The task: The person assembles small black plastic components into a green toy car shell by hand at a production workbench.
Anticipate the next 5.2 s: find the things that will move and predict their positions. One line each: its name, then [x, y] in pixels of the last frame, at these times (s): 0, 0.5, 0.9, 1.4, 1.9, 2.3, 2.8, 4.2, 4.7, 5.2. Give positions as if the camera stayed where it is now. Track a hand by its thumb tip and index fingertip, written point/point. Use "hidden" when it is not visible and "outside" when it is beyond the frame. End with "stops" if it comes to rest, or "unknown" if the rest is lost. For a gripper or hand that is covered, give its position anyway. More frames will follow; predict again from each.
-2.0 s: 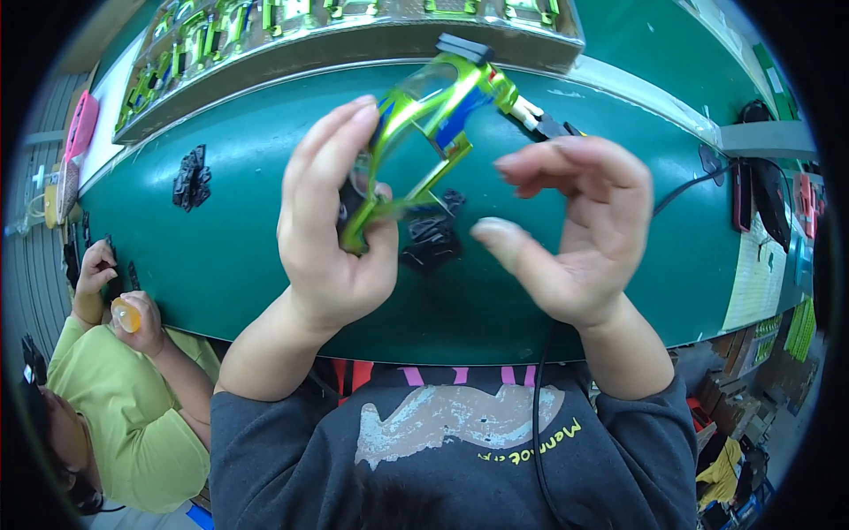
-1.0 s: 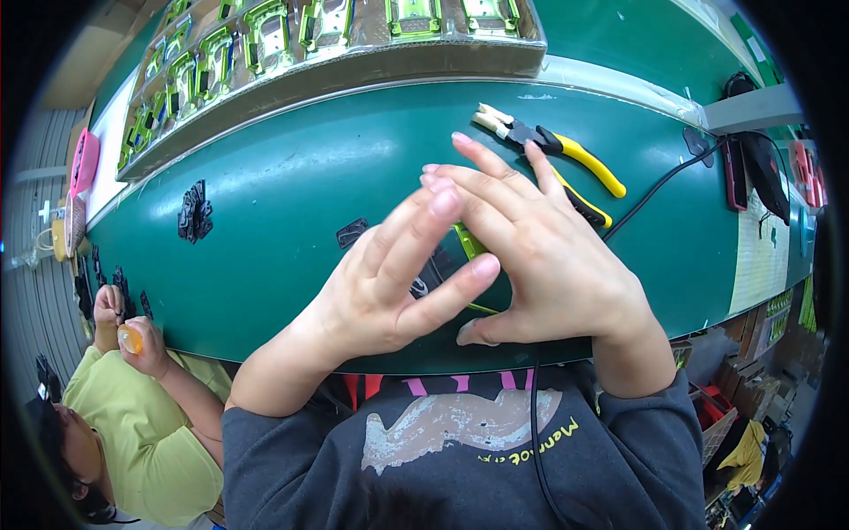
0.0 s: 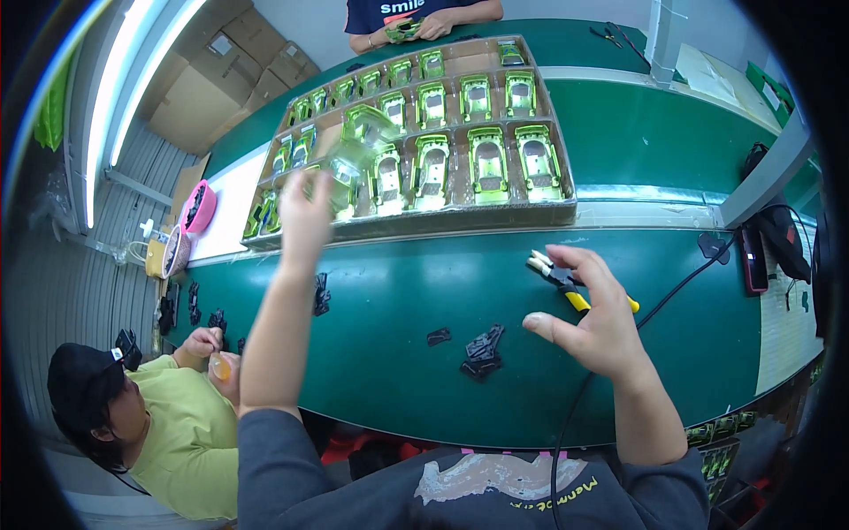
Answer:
green toy car shell: [356, 152] [311, 135] [331, 134] stops
green toy car shell: [304, 146] [300, 150] [298, 152] [361, 136] [514, 355] [502, 374] [509, 378] [401, 244] [468, 274] [474, 280]
small black plastic panel: [439, 337] [439, 337] [439, 337] [439, 337] hidden hidden hidden [492, 307] [483, 310] [472, 322]
left hand: [331, 175]/[329, 176] [305, 146]/[295, 150] [305, 150]/[281, 155] [354, 169]/[336, 129] [483, 359]/[507, 305] [471, 344]/[486, 318] [461, 354]/[493, 314] [382, 282]/[360, 249] [438, 302]/[436, 267] [440, 302]/[441, 269]
right hand: [526, 330]/[552, 249] [538, 314]/[552, 259] [534, 318]/[545, 269] [538, 307]/[551, 265] [503, 327]/[519, 345] [505, 348]/[505, 341] [522, 301]/[519, 283] [483, 327]/[474, 301] [493, 312]/[488, 298] [485, 325]/[480, 314]

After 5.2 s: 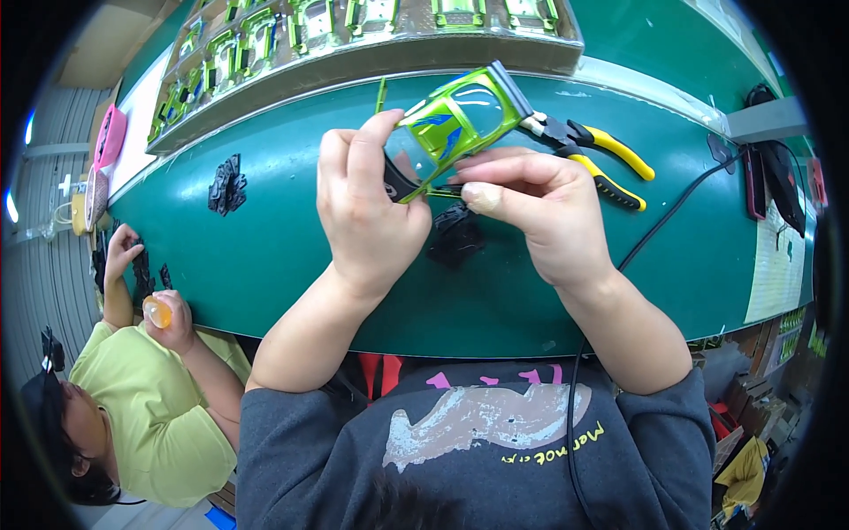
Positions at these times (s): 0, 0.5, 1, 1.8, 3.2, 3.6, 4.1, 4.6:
green toy car shell: [444, 131] [447, 136] [438, 139] [447, 136] [447, 153] [452, 162] [434, 144] [426, 137]
small black plastic panel: [447, 188] [446, 191] [447, 202] [473, 202] hidden hidden [441, 213] [437, 204]
left hand: [396, 164]/[397, 113] [395, 167]/[401, 115] [388, 165]/[391, 115] [440, 203]/[443, 182] [419, 183]/[401, 128] [421, 190]/[404, 132] [410, 178]/[393, 119] [405, 175]/[380, 115]
right hand: [468, 192]/[459, 176] [465, 198]/[455, 180] [453, 218]/[445, 198] [480, 212]/[489, 196] [467, 228]/[459, 210] [471, 237]/[459, 219] [460, 219]/[465, 205] [452, 219]/[462, 200]

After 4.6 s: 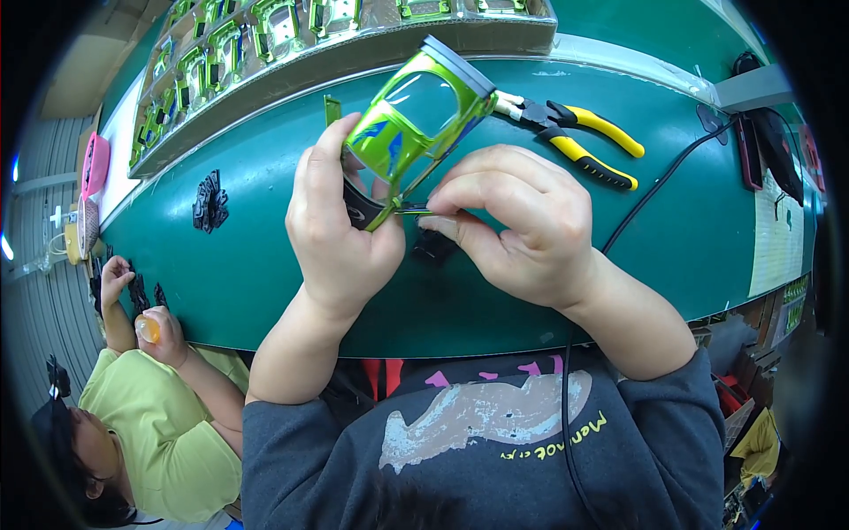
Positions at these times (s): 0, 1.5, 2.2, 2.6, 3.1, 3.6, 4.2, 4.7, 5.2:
green toy car shell: [402, 135] [250, 103] [226, 97] [264, 88] [360, 117] [485, 258] [493, 280] [495, 312] [505, 332]
small black plastic panel: [417, 207] [324, 245] [268, 153] [302, 153] [366, 204] [452, 307] [456, 329] [455, 354] [464, 375]
small black plastic panel: hidden hidden hidden [409, 143] [511, 162] [499, 191] [482, 218] [493, 240] [493, 263]
left hand: [385, 176]/[351, 119] [303, 176]/[192, 138] [261, 128]/[226, 115] [289, 131]/[250, 104] [359, 159]/[321, 107] [438, 236]/[450, 158] [445, 265]/[467, 166] [442, 301]/[478, 261] [442, 337]/[476, 285]
right hand: [436, 219]/[443, 199] [232, 225]/[221, 207] [434, 147]/[428, 128] [416, 154]/[415, 137] [520, 173]/[504, 147] [522, 191]/[509, 168] [509, 215]/[512, 199] [503, 232]/[504, 215] [497, 270]/[495, 256]

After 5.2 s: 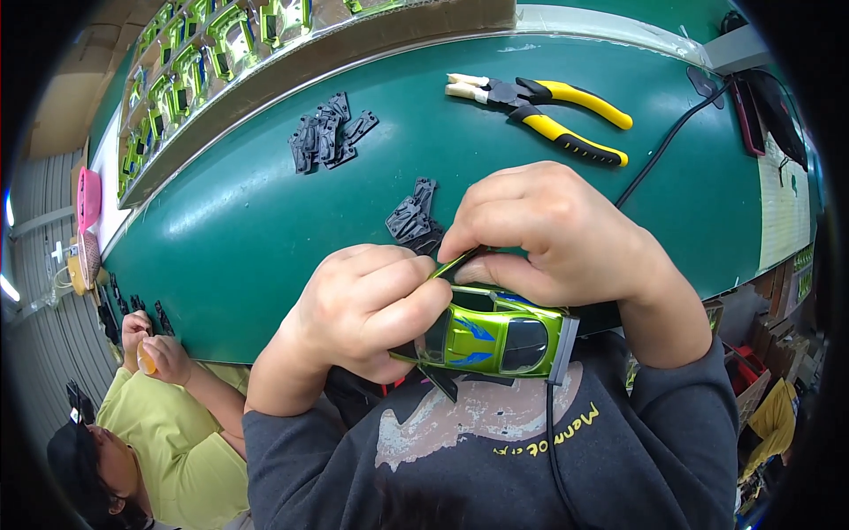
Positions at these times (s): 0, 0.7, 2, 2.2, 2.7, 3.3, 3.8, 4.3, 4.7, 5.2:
green toy car shell: [480, 335] [486, 340] [376, 162] [383, 168] [386, 161] [474, 274] [481, 308] [484, 324] [477, 322] [469, 308]
small black plastic panel: [440, 382] [446, 383] [297, 186] [300, 188] [384, 261] [442, 326] [445, 358] [443, 369] [439, 366] [429, 357]
small black plastic panel: [460, 262] [465, 273] [419, 221] [423, 232] [331, 127] [446, 210] [459, 240] [472, 251] [454, 264] [454, 235]
left hand: [419, 341]/[443, 287] [432, 328]/[446, 269] [333, 228]/[401, 186] [335, 233]/[406, 197] [351, 207]/[320, 152] [418, 262]/[412, 194] [432, 283]/[423, 205] [441, 305]/[446, 205] [436, 311]/[459, 210] [422, 274]/[398, 168]
right hand: [467, 268]/[461, 255] [475, 276]/[467, 267] [451, 218]/[436, 202] [453, 227]/[439, 212] [454, 296]/[468, 32] [478, 221]/[457, 181] [483, 239]/[471, 220] [476, 263]/[469, 243] [468, 262]/[467, 250] [468, 245]/[462, 217]

